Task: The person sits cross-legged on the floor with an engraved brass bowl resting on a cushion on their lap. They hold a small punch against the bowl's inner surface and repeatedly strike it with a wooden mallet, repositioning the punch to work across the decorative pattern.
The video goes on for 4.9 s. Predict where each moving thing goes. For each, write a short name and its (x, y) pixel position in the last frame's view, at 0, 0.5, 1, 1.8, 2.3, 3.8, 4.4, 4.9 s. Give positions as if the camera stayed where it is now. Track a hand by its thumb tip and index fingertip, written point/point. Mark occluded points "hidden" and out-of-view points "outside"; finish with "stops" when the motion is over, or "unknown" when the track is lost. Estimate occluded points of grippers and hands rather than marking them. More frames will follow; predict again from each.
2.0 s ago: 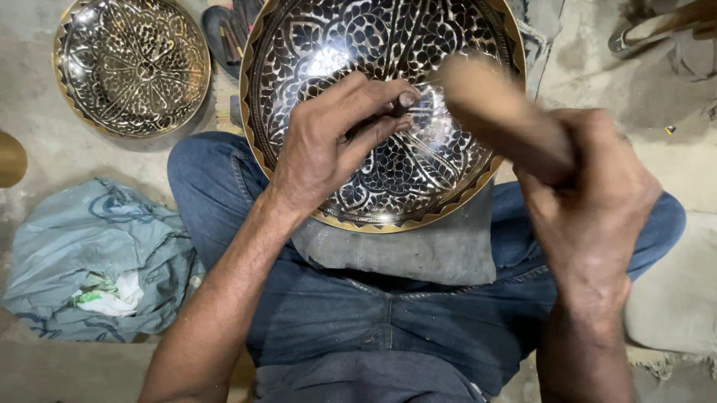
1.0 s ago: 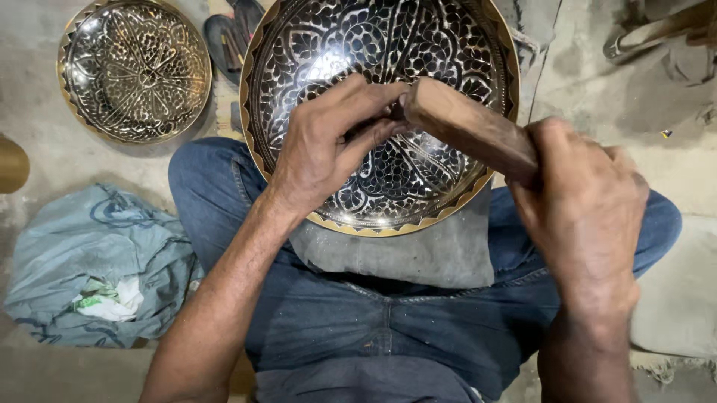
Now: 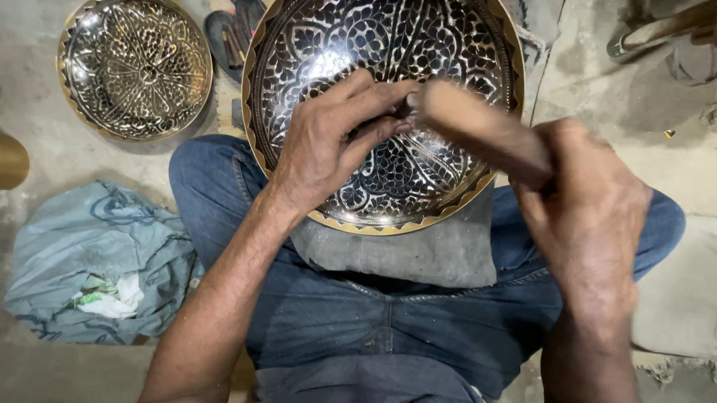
wooden mallet: (488, 134) (517, 114) (487, 135) (515, 158) (493, 128) (517, 103) (530, 100) (482, 127)
small metal punch: (409, 103) (410, 104) (410, 106) (360, 98) (380, 107) (408, 104) (412, 105) (402, 111)
large engraved brass bowl: (382, 97) (382, 97) (382, 97) (412, 107) stops
left hand: (401, 129)/(414, 90) (401, 135)/(418, 93) (402, 134)/(418, 93) (381, 114)/(369, 86) (397, 122)/(389, 94) (405, 128)/(407, 97) (407, 129)/(410, 98) (404, 128)/(412, 93)
right hand: (521, 158)/(543, 147) (517, 170)/(548, 135) (517, 165)/(540, 139) (497, 207)/(529, 184) (530, 183)/(550, 128) (521, 164)/(558, 120) (521, 159)/(560, 122) (530, 161)/(554, 140)

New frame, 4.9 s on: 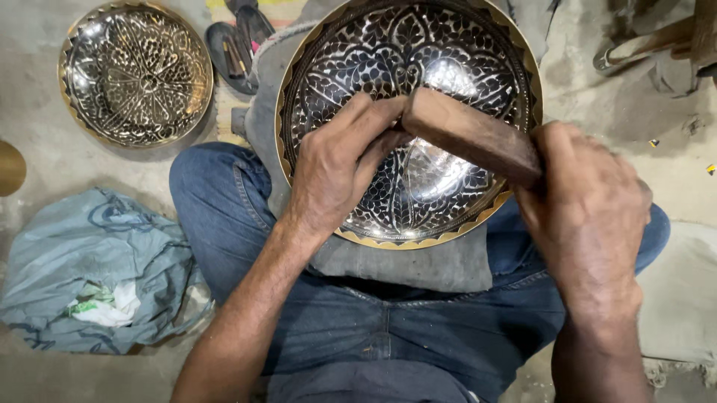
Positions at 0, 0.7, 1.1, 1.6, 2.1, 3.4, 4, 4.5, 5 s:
wooden mallet: (476, 137) (474, 125) (469, 116) (474, 87) (470, 110) (483, 77) (463, 120) (466, 132) (482, 105)
small metal punch: (399, 121) (383, 115) (371, 124) (379, 117) (373, 125) (380, 117) (378, 128) (373, 130) (384, 121)
left hand: (400, 137)/(408, 103) (389, 139)/(382, 107) (384, 140)/(378, 113) (384, 138)/(380, 111) (384, 139)/(374, 108) (385, 138)/(379, 110) (382, 142)/(377, 109) (382, 140)/(380, 106) (385, 143)/(385, 111)
right hand: (522, 169)/(545, 149) (519, 155)/(532, 109) (509, 128)/(531, 92) (513, 114)/(551, 91) (520, 118)/(544, 83) (510, 126)/(537, 100) (507, 131)/(537, 118) (505, 141)/(539, 128) (502, 148)/(539, 124)

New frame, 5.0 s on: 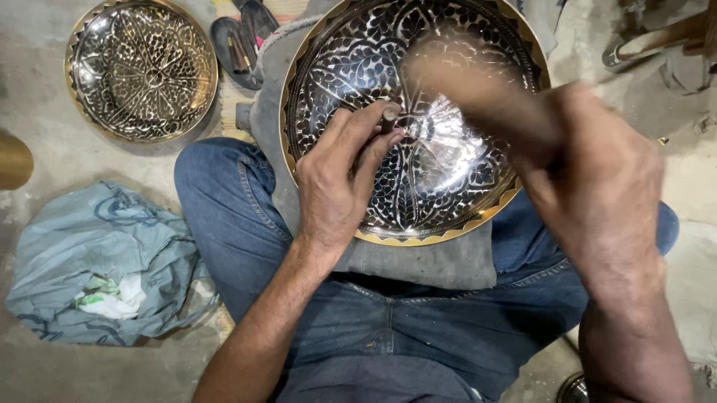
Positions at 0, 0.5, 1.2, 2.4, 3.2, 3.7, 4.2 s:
wooden mallet: (488, 101) (513, 80) (488, 107) (465, 131) (459, 125) (464, 118) (453, 141)
small metal punch: (389, 116) (391, 116) (390, 120) (373, 133) (376, 130) (378, 129) hidden
left hand: (390, 139)/(390, 106) (392, 141)/(390, 108) (393, 142)/(392, 106) (385, 146)/(377, 115) stops
right hand: (508, 145)/(547, 120) (510, 141)/(547, 122) (512, 155)/(545, 132) (512, 145)/(534, 113) (516, 135)/(542, 123) (509, 153)/(549, 136) (506, 156)/(536, 144)

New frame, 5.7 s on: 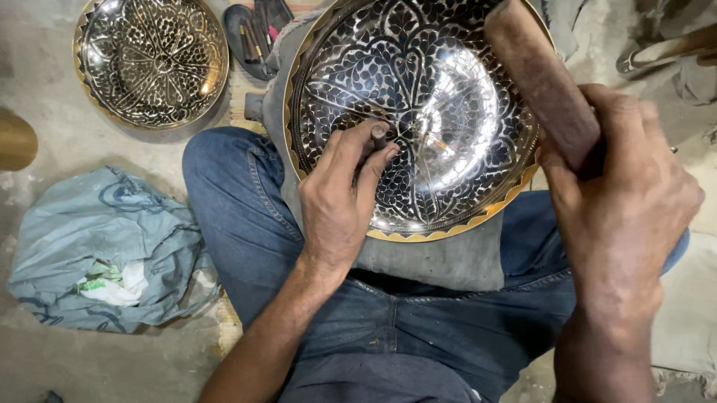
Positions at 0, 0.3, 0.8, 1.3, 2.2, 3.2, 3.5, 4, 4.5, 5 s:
wooden mallet: (547, 90) (471, 150) (475, 134) (474, 96) (456, 105) (469, 111) (456, 148) (454, 139) (476, 122) (464, 133)
small metal punch: (379, 133) (368, 147) (370, 141) (373, 135) (374, 139) (375, 137) (376, 140) stops
left hand: (386, 152)/(375, 127) (375, 156)/(371, 127) (379, 156)/(368, 141) (384, 154)/(371, 137) (378, 156)/(372, 133) (379, 154)/(374, 132) (380, 156)/(371, 128) (380, 157)/(375, 129) stops
right hand: (545, 145)/(582, 101) (506, 145)/(516, 108) (514, 129)/(543, 109) (503, 138)/(542, 108) (501, 144)/(531, 127) (502, 157)/(532, 128) (503, 160)/(524, 146) (494, 152)/(526, 135) (502, 155)/(535, 133) (490, 166)/(525, 150)

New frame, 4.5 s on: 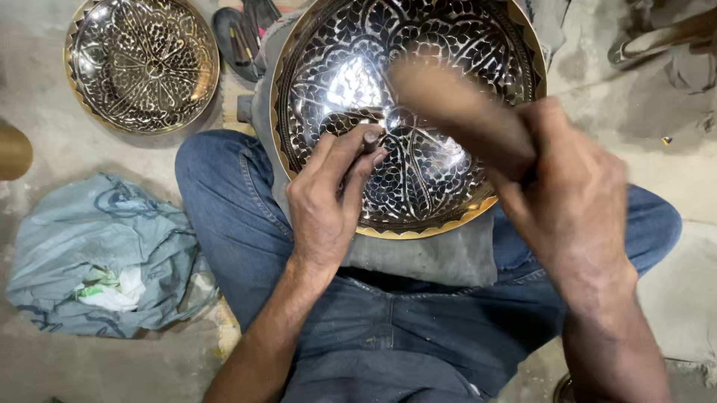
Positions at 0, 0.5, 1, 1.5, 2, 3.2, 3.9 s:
wooden mallet: (466, 118) (456, 129) (447, 155) (445, 153) (487, 137) (555, 110) (438, 162)
right hand: (494, 149)/(525, 126) (482, 160)/(516, 143) (494, 163)/(517, 157) (496, 162)/(514, 154) (496, 180)/(525, 149) (500, 153)/(555, 110) (491, 189)/(506, 166)

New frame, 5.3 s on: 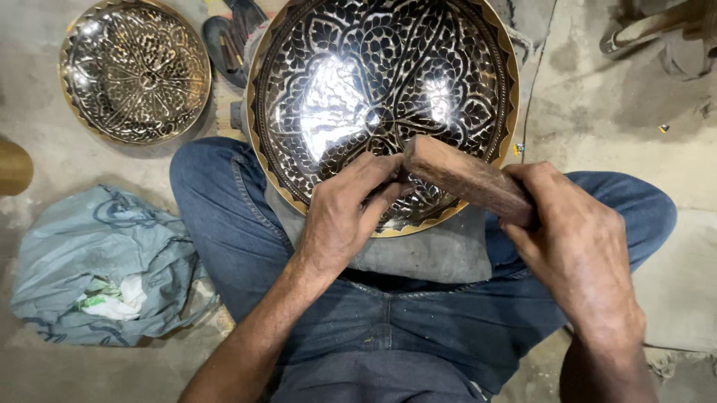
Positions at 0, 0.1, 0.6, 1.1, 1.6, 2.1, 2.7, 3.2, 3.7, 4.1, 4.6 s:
wooden mallet: (470, 179) (471, 179) (495, 159) (477, 180) (492, 161) (474, 177) (505, 142) (494, 159) (473, 176) (471, 179) (472, 183)
right hand: (507, 226)/(514, 175) (511, 224)/(518, 172) (512, 208)/(534, 167) (516, 204)/(531, 177) (513, 203)/(532, 167) (517, 206)/(529, 175) (514, 202)/(544, 160) (515, 209)/(536, 170) (517, 206)/(531, 176) (523, 212)/(531, 178) (512, 211)/(527, 183)

